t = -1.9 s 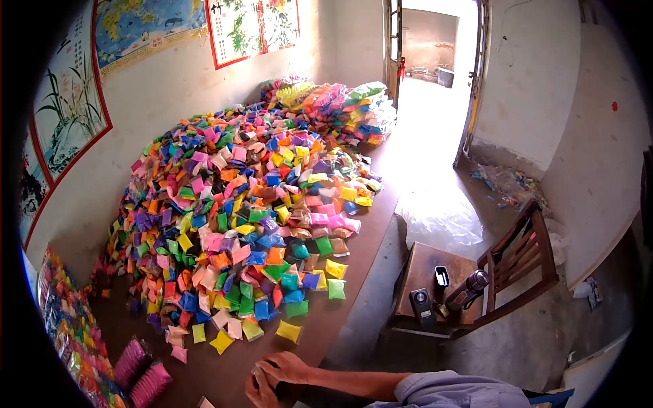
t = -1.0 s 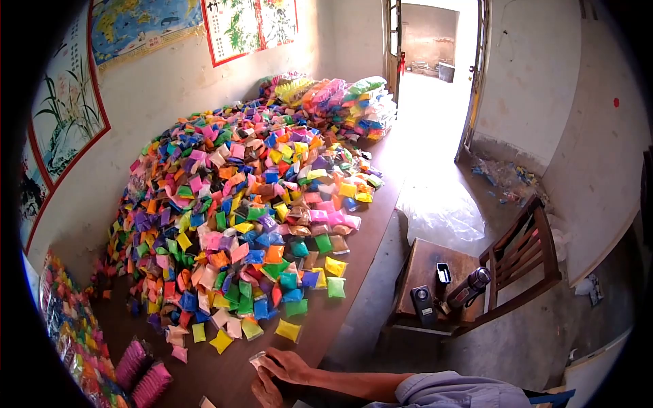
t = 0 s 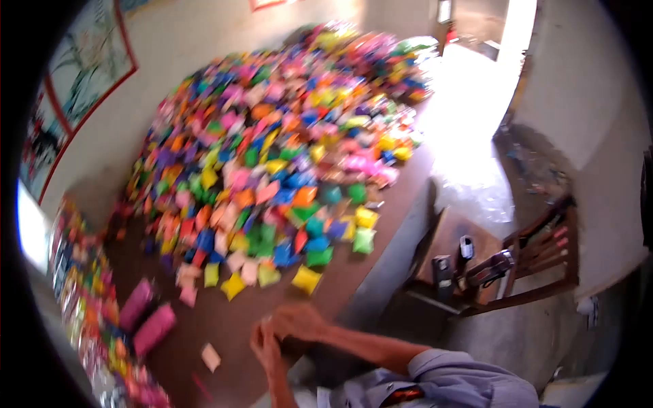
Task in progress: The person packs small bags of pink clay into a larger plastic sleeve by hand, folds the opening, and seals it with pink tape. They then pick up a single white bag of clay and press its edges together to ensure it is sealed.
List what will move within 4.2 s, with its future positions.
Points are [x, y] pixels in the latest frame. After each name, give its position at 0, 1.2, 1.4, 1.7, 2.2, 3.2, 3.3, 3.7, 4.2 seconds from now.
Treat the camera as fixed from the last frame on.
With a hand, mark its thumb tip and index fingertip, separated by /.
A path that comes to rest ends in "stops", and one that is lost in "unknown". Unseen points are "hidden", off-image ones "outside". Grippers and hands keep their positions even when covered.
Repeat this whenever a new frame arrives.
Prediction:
left hand: [265, 321]/[272, 325] [271, 322]/[277, 328] [271, 322]/[277, 327] [276, 322]/[280, 323] [279, 323]/[281, 324] [268, 324]/[267, 321] stops

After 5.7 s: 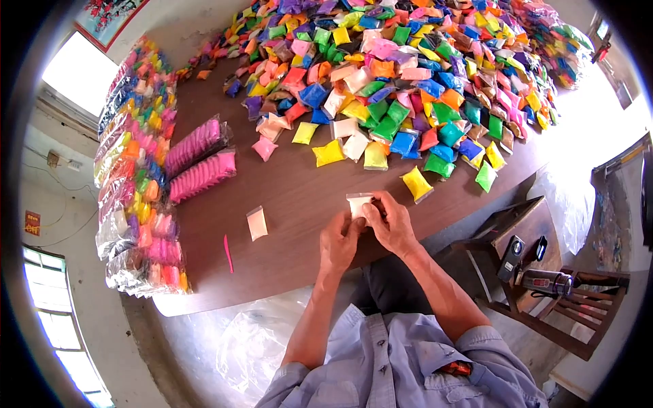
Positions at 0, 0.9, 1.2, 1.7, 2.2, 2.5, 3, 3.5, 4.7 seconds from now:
small pale peach-white bag of clay: [359, 206] [361, 222] [361, 223] [360, 223] [357, 221] [359, 217] [360, 213] stops
left hand: [360, 219]/[356, 212] [354, 217]/[355, 216] [353, 216]/[354, 216] [351, 216]/[354, 218] [353, 217]/[350, 228] [359, 217]/[352, 228] [363, 219]/[357, 227] stops

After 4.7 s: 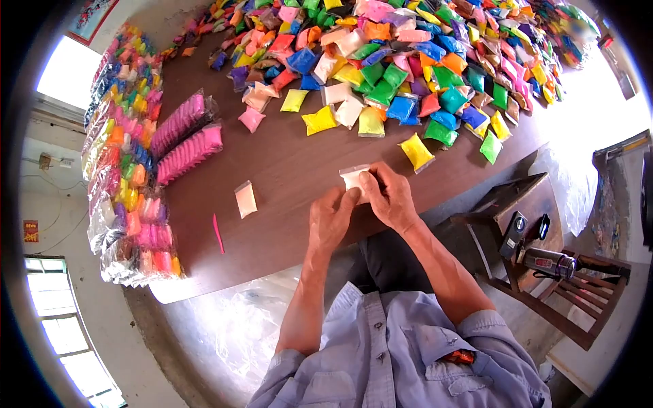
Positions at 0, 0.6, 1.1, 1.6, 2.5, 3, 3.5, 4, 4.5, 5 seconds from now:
small pale peach-white bag of clay: [354, 181] [353, 188] [355, 196] [356, 202] [355, 185] [356, 186] [352, 184] [353, 183] [349, 188] [352, 197]
left hand: [355, 192]/[351, 196] [350, 190]/[351, 192] [347, 189]/[349, 193] [346, 189]/[349, 189] [353, 192]/[348, 198] [358, 195]/[355, 194] [364, 197]/[360, 197] [356, 194]/[353, 204] [347, 194]/[346, 208] [344, 195]/[346, 207]
right hand: [365, 174]/[366, 175] [362, 180]/[363, 179] [360, 184]/[361, 182] [359, 185]/[360, 183] [364, 173]/[366, 180] [365, 173]/[367, 181] [366, 175]/[368, 178] [367, 176]/[367, 178] [364, 182]/[367, 186] [360, 186]/[365, 188]

